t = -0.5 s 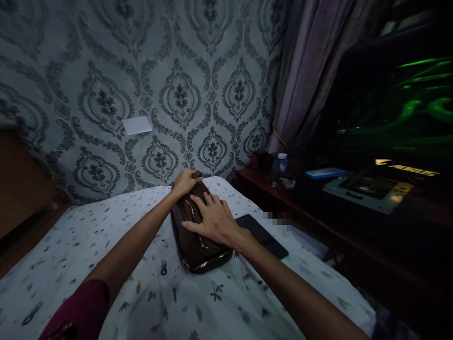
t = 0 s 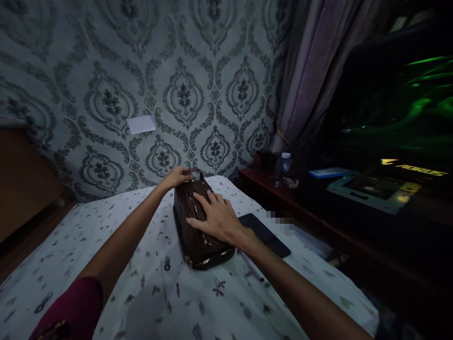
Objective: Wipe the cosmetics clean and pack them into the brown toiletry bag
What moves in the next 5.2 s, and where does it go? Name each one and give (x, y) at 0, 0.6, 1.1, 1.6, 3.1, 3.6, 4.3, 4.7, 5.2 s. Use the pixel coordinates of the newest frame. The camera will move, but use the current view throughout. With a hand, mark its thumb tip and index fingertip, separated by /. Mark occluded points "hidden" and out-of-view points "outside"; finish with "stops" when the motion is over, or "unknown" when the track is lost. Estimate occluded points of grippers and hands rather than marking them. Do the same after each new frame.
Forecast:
left hand: (194, 177)/(189, 180) (188, 174)/(186, 173) (189, 188)/(184, 186) (188, 191)/(187, 186) (202, 176)/(200, 183) (190, 179)/(194, 179) (187, 185)/(190, 181) (184, 180)/(184, 184) (194, 183)/(195, 180)
right hand: (188, 219)/(196, 194) (189, 219)/(192, 195) (193, 218)/(193, 196) (193, 222)/(195, 199) (190, 229)/(194, 205) stops

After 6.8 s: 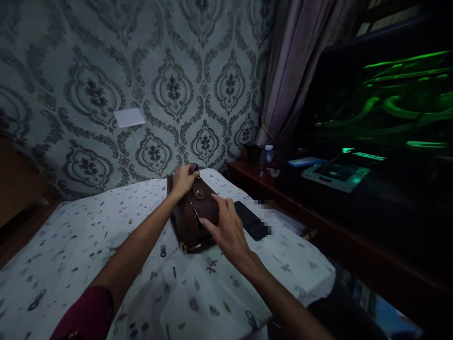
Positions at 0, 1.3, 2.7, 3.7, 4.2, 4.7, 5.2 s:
left hand: (197, 172)/(196, 176) (202, 174)/(198, 178) (204, 177)/(201, 176) (202, 175)/(198, 180) (186, 184)/(183, 186) (189, 190)/(190, 191) (208, 180)/(204, 182)
right hand: (205, 217)/(208, 195) (187, 219)/(198, 194) (202, 214)/(212, 196) (203, 217)/(213, 196) (203, 220)/(211, 197) (204, 219)/(216, 197) (203, 221)/(213, 202)

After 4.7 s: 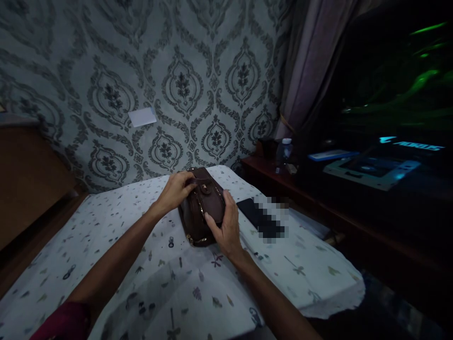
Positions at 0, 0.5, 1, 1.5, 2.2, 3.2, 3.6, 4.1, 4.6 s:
left hand: (194, 184)/(195, 186) (214, 175)/(211, 177) (218, 176)/(211, 179) (199, 179)/(193, 183) (205, 184)/(202, 183) (222, 209)/(218, 180) (218, 207)/(217, 183) (215, 187)/(216, 177) (215, 175)/(211, 179)
right hand: (208, 212)/(221, 191) (208, 215)/(218, 197) (208, 214)/(217, 198) (209, 215)/(219, 195) (213, 215)/(218, 196) (228, 203)/(228, 192) (224, 209)/(218, 197) (216, 216)/(216, 199) (215, 215)/(214, 200)

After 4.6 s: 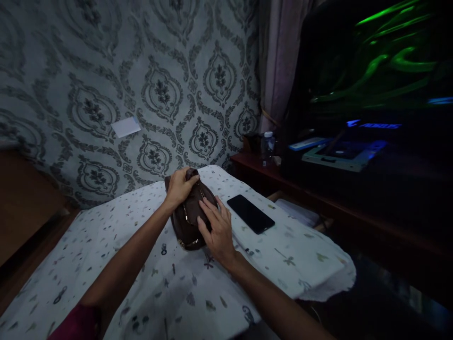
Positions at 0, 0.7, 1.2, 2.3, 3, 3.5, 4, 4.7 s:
left hand: (198, 176)/(194, 181) (184, 192)/(179, 192) (180, 191)/(179, 192) (179, 209)/(180, 196) (177, 193)/(176, 199) (182, 199)/(179, 204) (198, 184)/(196, 188) (204, 192)/(200, 198)
right hand: (200, 217)/(198, 202) (195, 221)/(190, 209) (197, 221)/(189, 210) (197, 222)/(188, 211) (196, 222)/(188, 211) (196, 223)/(189, 212) (196, 221)/(197, 214) (195, 221)/(198, 214)

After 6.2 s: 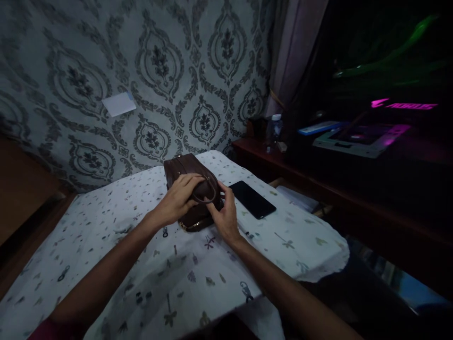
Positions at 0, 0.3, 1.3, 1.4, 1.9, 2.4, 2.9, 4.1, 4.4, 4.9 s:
left hand: (201, 200)/(207, 183) (189, 186)/(194, 183) (187, 191)/(190, 192) (185, 187)/(190, 184) (210, 176)/(208, 176) (209, 178)/(209, 180) (206, 185)/(208, 185) (188, 199)/(193, 202) (189, 199)/(193, 202) (190, 203)/(194, 205)
right hand: (207, 199)/(216, 183) (204, 199)/(217, 180) (202, 203)/(200, 191) (205, 203)/(204, 189) (207, 196)/(220, 184) (207, 197)/(217, 184) (206, 197)/(216, 184) (193, 205)/(216, 182) stops

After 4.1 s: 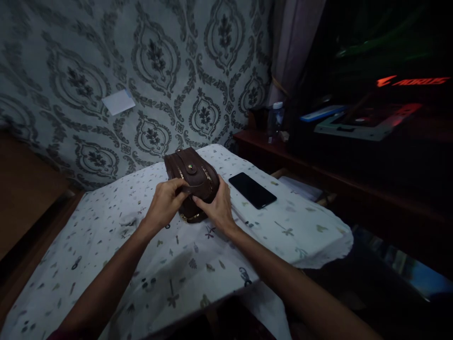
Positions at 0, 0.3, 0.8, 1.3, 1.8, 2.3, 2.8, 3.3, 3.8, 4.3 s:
left hand: (187, 190)/(192, 192) (188, 189)/(192, 192) (189, 193)/(193, 195) (188, 193)/(193, 195) (189, 194)/(194, 197) (195, 201)/(198, 202) (208, 176)/(209, 177) (209, 178)/(210, 180) (208, 179)/(209, 180) (209, 182)/(210, 183)
right hand: (193, 196)/(216, 173) (193, 196)/(217, 172) (195, 196)/(215, 173) (196, 196)/(214, 172) (204, 194)/(211, 175) (205, 194)/(213, 174) (212, 189)/(213, 176) (211, 189)/(214, 175) (212, 186)/(214, 176) (215, 187)/(215, 175)

